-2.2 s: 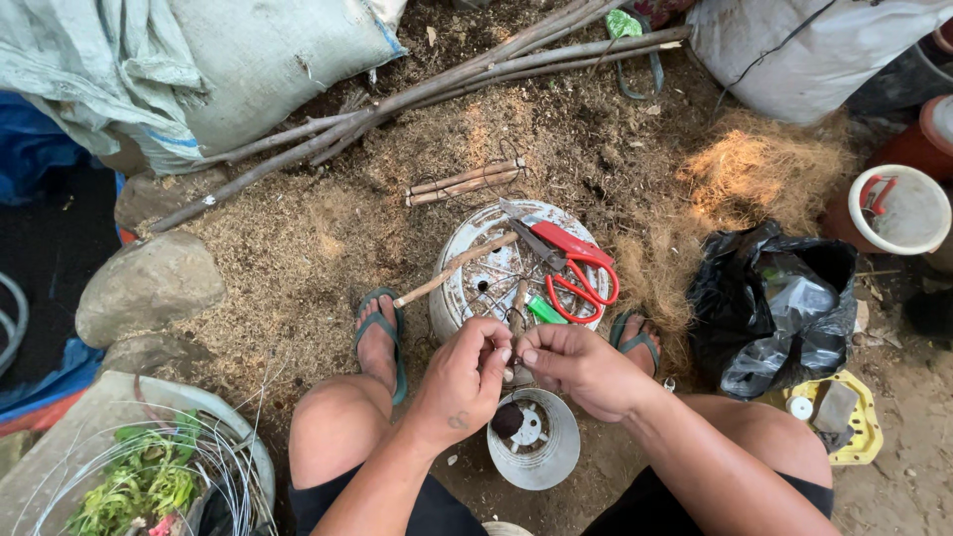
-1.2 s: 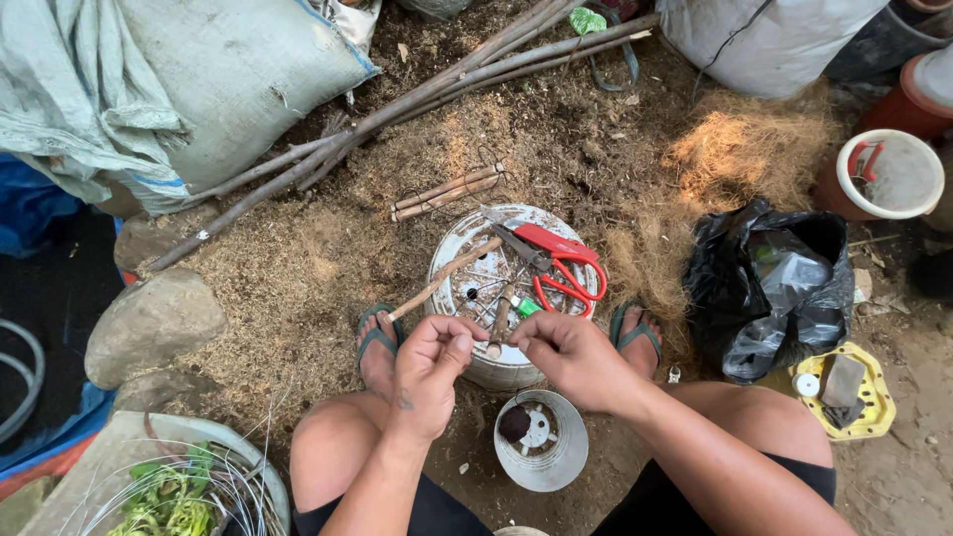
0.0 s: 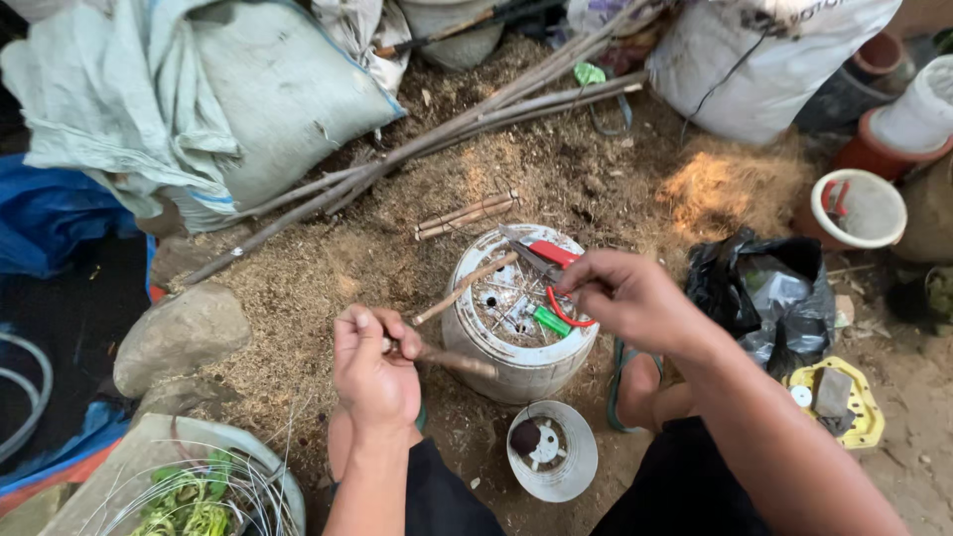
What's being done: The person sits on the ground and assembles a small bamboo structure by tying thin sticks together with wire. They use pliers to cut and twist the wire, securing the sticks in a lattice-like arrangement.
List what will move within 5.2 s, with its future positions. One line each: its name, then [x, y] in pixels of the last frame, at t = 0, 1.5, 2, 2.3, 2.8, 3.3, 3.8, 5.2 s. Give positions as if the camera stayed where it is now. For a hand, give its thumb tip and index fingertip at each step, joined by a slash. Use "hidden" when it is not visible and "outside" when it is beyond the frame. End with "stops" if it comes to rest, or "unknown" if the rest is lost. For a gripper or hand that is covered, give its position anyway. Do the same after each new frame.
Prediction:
short wooden stick with wire tied at both ends: [444, 359] hidden [358, 463] [398, 199] [449, 186] [463, 204] stops
short knobbly light-brown stick: [463, 287] [463, 287] [463, 287] [463, 287] [463, 287] [430, 289] hidden [395, 292]
left hand: [365, 313]/[373, 317] outside [327, 85]/[343, 85] [394, 144]/[393, 140] [489, 249]/[468, 229] [482, 271]/[479, 266] [451, 258]/[450, 253] [378, 256]/[389, 233]
right hand: [587, 301]/[567, 292] [694, 7]/outside [525, 121]/[525, 102] [498, 126]/[502, 116] [502, 183]/[502, 182] [531, 256]/[532, 227] [542, 285]/[548, 266] [527, 414]/[538, 415]

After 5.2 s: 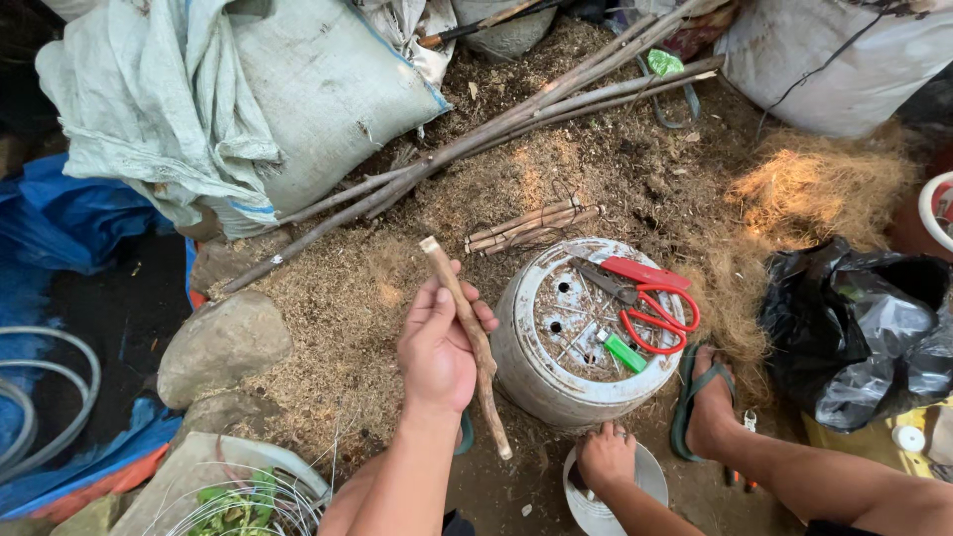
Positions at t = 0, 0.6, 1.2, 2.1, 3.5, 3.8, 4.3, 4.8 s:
short knobbly light-brown stick: [472, 342] [477, 324] [477, 338] [570, 307] [570, 364] [568, 366] [553, 362] [589, 374]
thin dark length of tying wire: hidden hidden hidden [619, 335] [612, 304] [608, 312] [694, 255] [615, 302]
left hand: [445, 292]/[455, 264] [459, 277]/[476, 264] [463, 271]/[480, 261] [592, 288]/[593, 294] [596, 301]/[609, 307] [605, 300]/[601, 310] [579, 291]/[578, 297] [614, 305]/[622, 316]
right hand: [582, 440]/[592, 440] [580, 455]/[571, 443] [578, 461]/[561, 444] [629, 311]/[618, 299] [640, 342]/[620, 335] [616, 322]/[605, 324] [748, 237]/[738, 239] [628, 337]/[594, 292]

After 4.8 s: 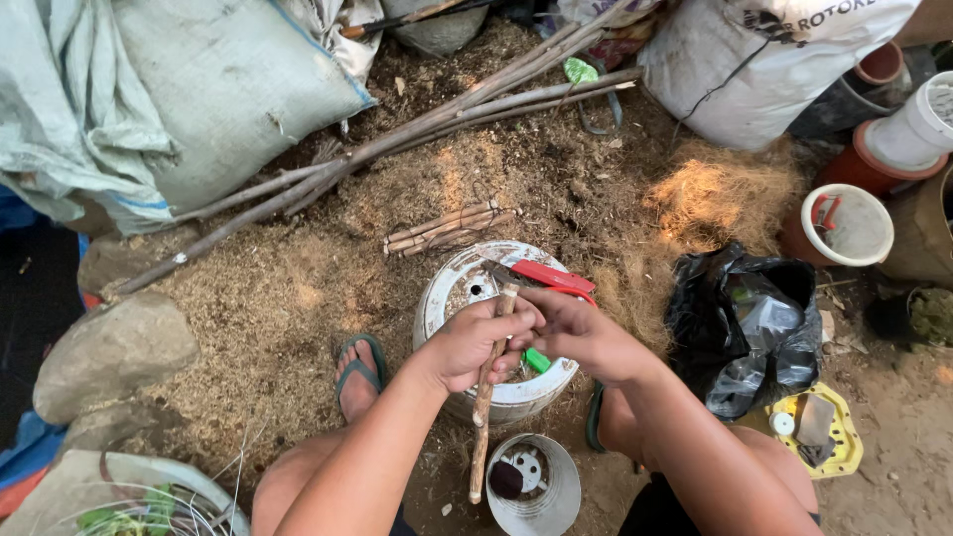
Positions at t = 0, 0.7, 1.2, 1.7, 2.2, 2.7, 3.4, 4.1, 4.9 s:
short knobbly light-brown stick: [488, 387] [470, 387] [467, 382] [464, 384] [458, 390] [469, 390] [474, 384] [483, 387] [491, 379]
thin dark length of tying wire: [529, 310] [526, 320] [561, 301] [537, 313] [539, 310] [540, 313] [542, 315] [543, 325] [542, 325]
left hand: [526, 313]/[535, 323] [505, 293]/[522, 318] [507, 296]/[524, 314] [517, 308]/[521, 319] [504, 307]/[519, 310] [515, 323]/[527, 312] [515, 324]/[525, 319] [522, 323]/[532, 330] [522, 331]/[531, 333]
right hand: [540, 345]/[510, 299] [538, 329]/[532, 328] [592, 310]/[582, 301] [556, 324]/[552, 325] [561, 322]/[558, 324] [550, 315]/[551, 323] [550, 318]/[553, 327] [552, 335]/[557, 338] [550, 327]/[552, 323]

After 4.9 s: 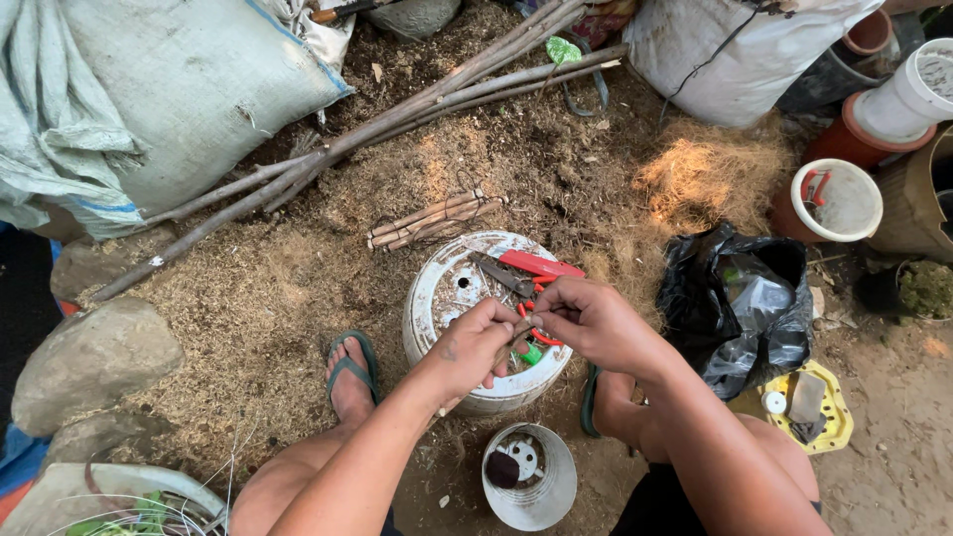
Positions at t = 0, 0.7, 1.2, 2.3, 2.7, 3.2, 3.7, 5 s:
short knobbly light-brown stick: [479, 377] [481, 377] [480, 377] [446, 382] [447, 370] [433, 372] [476, 372] [529, 334]
thin dark length of tying wire: [530, 320] [530, 316] [530, 326] [537, 327] [524, 313] [518, 324] [538, 343] [529, 325]
left hand: [510, 326]/[519, 328] [510, 328]/[520, 327] [509, 323]/[517, 319] [527, 340]/[519, 339] [520, 330]/[516, 322] [507, 334]/[509, 318] [530, 363]/[529, 357] [519, 344]/[523, 336]
right hand: [538, 321]/[540, 317] [542, 317]/[541, 312] [542, 323]/[541, 318] [556, 319]/[556, 311] [534, 326]/[528, 326] [537, 332]/[533, 324] [545, 332]/[545, 336] [542, 316]/[542, 320]

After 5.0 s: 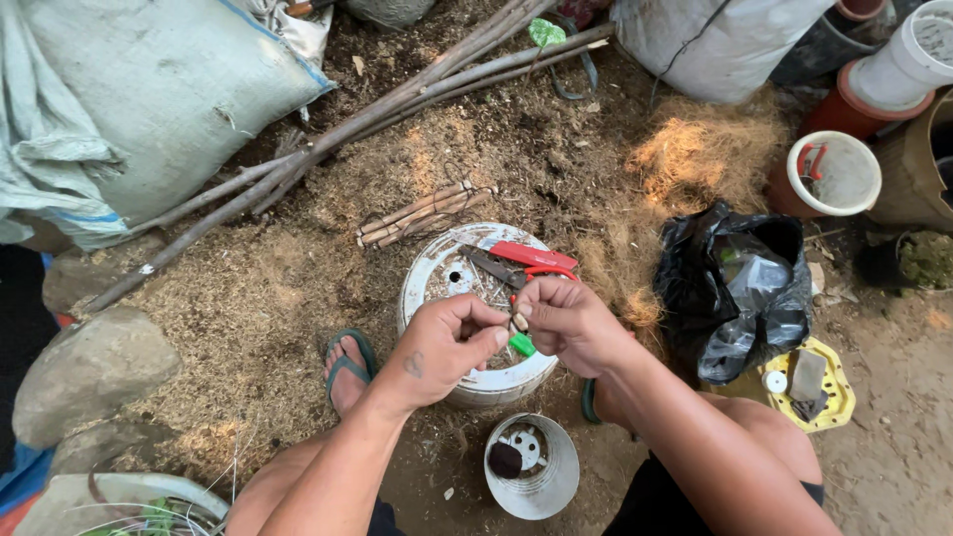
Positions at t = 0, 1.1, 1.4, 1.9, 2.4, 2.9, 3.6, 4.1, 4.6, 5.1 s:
short knobbly light-brown stick: [514, 326] [459, 390] [457, 401] [461, 407] [475, 397] [458, 373] [433, 338] [435, 367] stops
thin dark length of tying wire: [514, 317] [488, 309] [489, 310] [490, 312] [497, 309] [499, 309] [518, 306] [505, 317] stops
left hand: [503, 337]/[507, 328] [477, 307]/[484, 289] [480, 311]/[484, 296] [481, 317]/[482, 303] [481, 314]/[489, 299] [489, 315]/[491, 298] [512, 333]/[518, 303] [493, 322]/[491, 295] [495, 325]/[498, 316] [499, 325]/[501, 309]
right hand: [527, 307]/[528, 310] [493, 336]/[483, 315] [494, 348]/[485, 334] [500, 350]/[490, 343] [516, 328]/[517, 323] [514, 319]/[515, 311] [522, 305]/[519, 303] [522, 315]/[523, 313] [515, 319]/[512, 313] [511, 311]/[510, 308]

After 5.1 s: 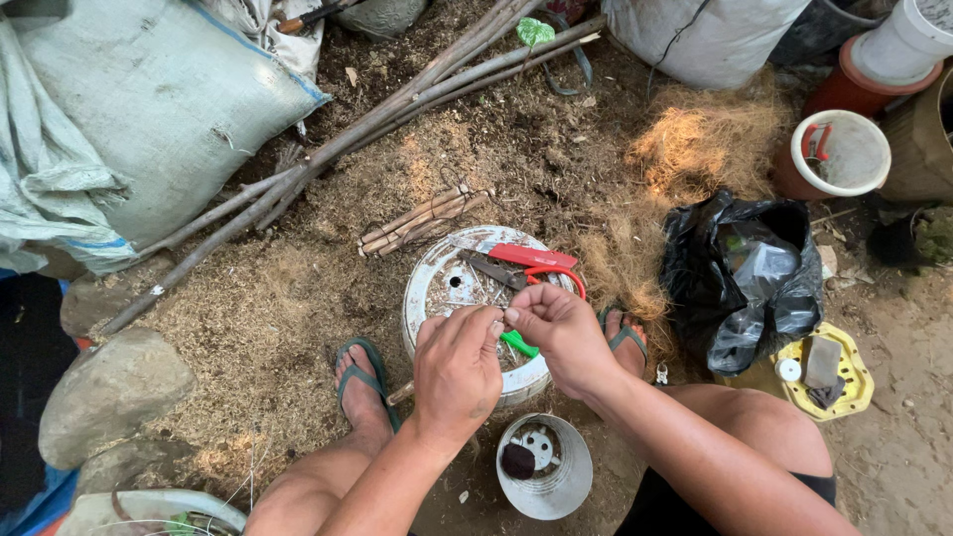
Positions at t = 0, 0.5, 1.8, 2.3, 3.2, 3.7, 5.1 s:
short knobbly light-brown stick: [436, 368] [433, 360] [437, 354] [458, 359] [492, 367] [471, 379] [501, 363]
thin dark length of tying wire: [505, 313] [499, 318] [507, 315] [500, 317] [485, 307] [475, 308] [487, 309]
left hand: [496, 325]/[497, 309] [492, 322]/[493, 305] [489, 334]/[504, 313] [494, 326]/[494, 313] [468, 303]/[471, 296] [454, 294]/[457, 293] [449, 293]/[455, 296]
right hand: [510, 310]/[510, 307] [502, 328]/[494, 328] [514, 314]/[511, 324] [507, 317]/[503, 323] [500, 313]/[499, 320] [489, 321]/[487, 324] [498, 306]/[503, 320]

